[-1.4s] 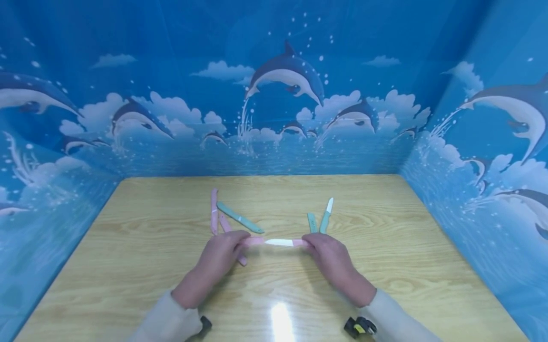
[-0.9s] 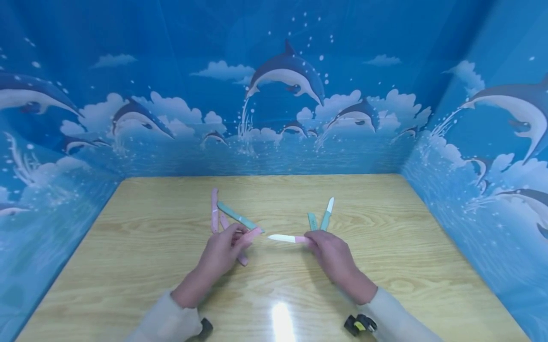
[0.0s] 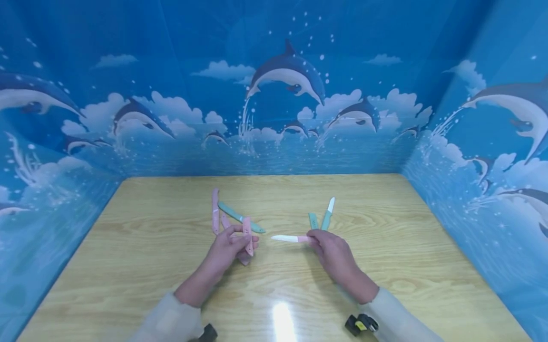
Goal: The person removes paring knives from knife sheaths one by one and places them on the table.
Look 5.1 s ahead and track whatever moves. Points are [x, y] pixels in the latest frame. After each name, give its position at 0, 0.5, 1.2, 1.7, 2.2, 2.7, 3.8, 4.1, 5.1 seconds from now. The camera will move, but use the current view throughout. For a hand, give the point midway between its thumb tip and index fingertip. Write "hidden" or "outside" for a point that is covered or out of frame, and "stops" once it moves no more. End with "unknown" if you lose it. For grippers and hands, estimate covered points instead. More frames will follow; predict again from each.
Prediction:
pink paring knife: [299, 239] [299, 231] [295, 232] [300, 223] [301, 213] [302, 213] [300, 218] stops
pink knife sheath: [248, 236] [250, 237] [251, 239] [265, 230] [281, 222] [288, 220] stops
left hand: [249, 235] [251, 238] [252, 238] [262, 228] [279, 220] [285, 217] [288, 224] [286, 224] [244, 215]
right hand: [307, 241] [299, 241] [294, 241] [300, 231] [300, 219] [302, 218] [300, 221] [300, 221] [321, 218]

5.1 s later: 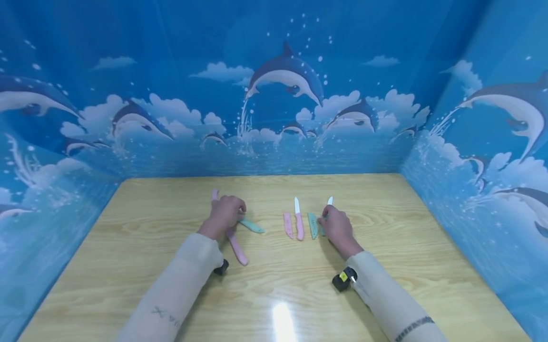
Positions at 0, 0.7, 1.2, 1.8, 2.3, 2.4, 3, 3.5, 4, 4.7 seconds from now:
green paring knife: [328, 208] [329, 216] [329, 218] [330, 220] [329, 219] [329, 219] [326, 215] stops
green paring knife: [239, 219] [239, 218] [241, 216] [242, 217] [244, 209] [245, 208] [253, 203] [266, 222] [273, 226] [272, 232]
green knife sheath: [253, 226] [253, 226] [256, 223] [258, 221] [259, 208] [262, 208] [267, 193] [264, 192] [268, 196] [265, 204]
left hand: [243, 216] [242, 221] [242, 220] [243, 220] [246, 209] [248, 207] [255, 202] [264, 206] [269, 210] [269, 200]
right hand: [320, 218] [321, 223] [320, 225] [323, 221] [325, 219] [324, 218] [306, 219] [288, 223] [273, 232] [270, 242]

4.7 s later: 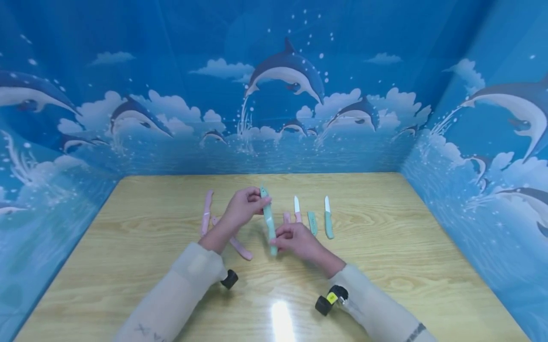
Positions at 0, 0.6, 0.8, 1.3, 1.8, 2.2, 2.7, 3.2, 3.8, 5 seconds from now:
green knife sheath: [265, 202] [262, 207] [259, 214] [257, 227] stops
left hand: [268, 198] [262, 199] [253, 206] [244, 230] [253, 227] [254, 231] [252, 229] [252, 231] stops
right hand: [270, 241] [275, 242] [285, 234] [292, 222] [291, 222] [289, 224] [281, 222] [276, 229] [278, 230] [282, 231]

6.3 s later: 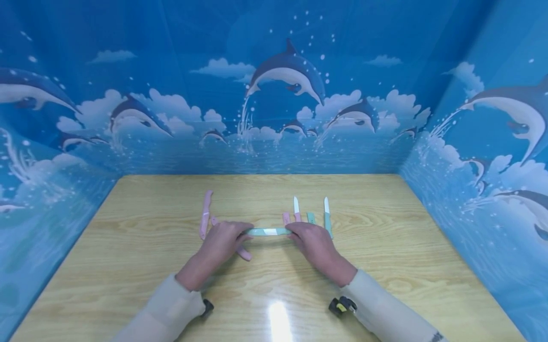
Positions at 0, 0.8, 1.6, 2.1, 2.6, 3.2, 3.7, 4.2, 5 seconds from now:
green paring knife: [280, 231] [281, 231] [289, 229] [288, 229] [292, 227] [290, 226] [290, 230] [288, 228] [278, 215]
green knife sheath: [254, 232] [252, 232] [241, 229] [243, 226] [247, 235] [252, 238] [254, 238] [257, 238] [260, 221]
left hand: [251, 234] [248, 234] [236, 231] [244, 232] [248, 238] [252, 240] [254, 238] [256, 238] [259, 218]
right hand: [286, 233] [287, 233] [297, 232] [297, 232] [298, 231] [291, 233] [288, 238] [286, 235] [279, 218]

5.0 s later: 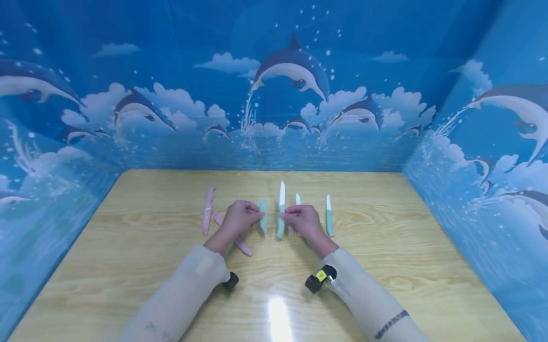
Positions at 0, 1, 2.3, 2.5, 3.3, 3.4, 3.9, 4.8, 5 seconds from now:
pink knife in pink sheath: [239, 242] [239, 242] [239, 242] [239, 242] [239, 235] [238, 234] [236, 233] [239, 228] [242, 228]
left hand: [261, 214] [261, 219] [254, 212] [246, 211] [234, 225] [233, 226] [232, 230] [234, 226] [237, 226]
right hand: [281, 215] [276, 222] [269, 215] [258, 223] [240, 245] [239, 248] [240, 249] [249, 240] [257, 236]

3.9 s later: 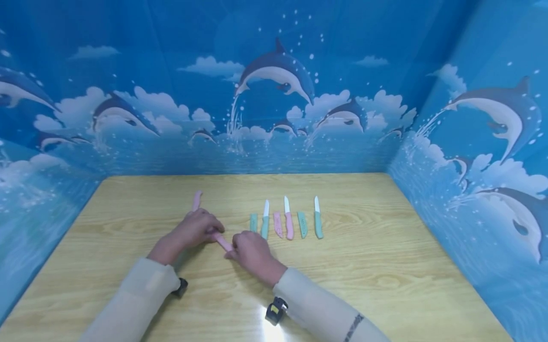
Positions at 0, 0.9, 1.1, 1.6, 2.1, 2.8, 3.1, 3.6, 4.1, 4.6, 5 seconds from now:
pink knife in pink sheath: [221, 240] [223, 236] [224, 236] [235, 235] [240, 235] [242, 236] [241, 236] [237, 240] [240, 243] [242, 244] [243, 246]
left hand: [219, 236] [221, 231] [225, 232] [233, 236] [235, 241] [241, 236] [241, 238] [239, 239] [243, 240] [244, 244] [244, 245]
right hand: [229, 255] [238, 245] [246, 240] [258, 239] [266, 237] [267, 233] [268, 234] [262, 238] [260, 242] [263, 245] [263, 245]

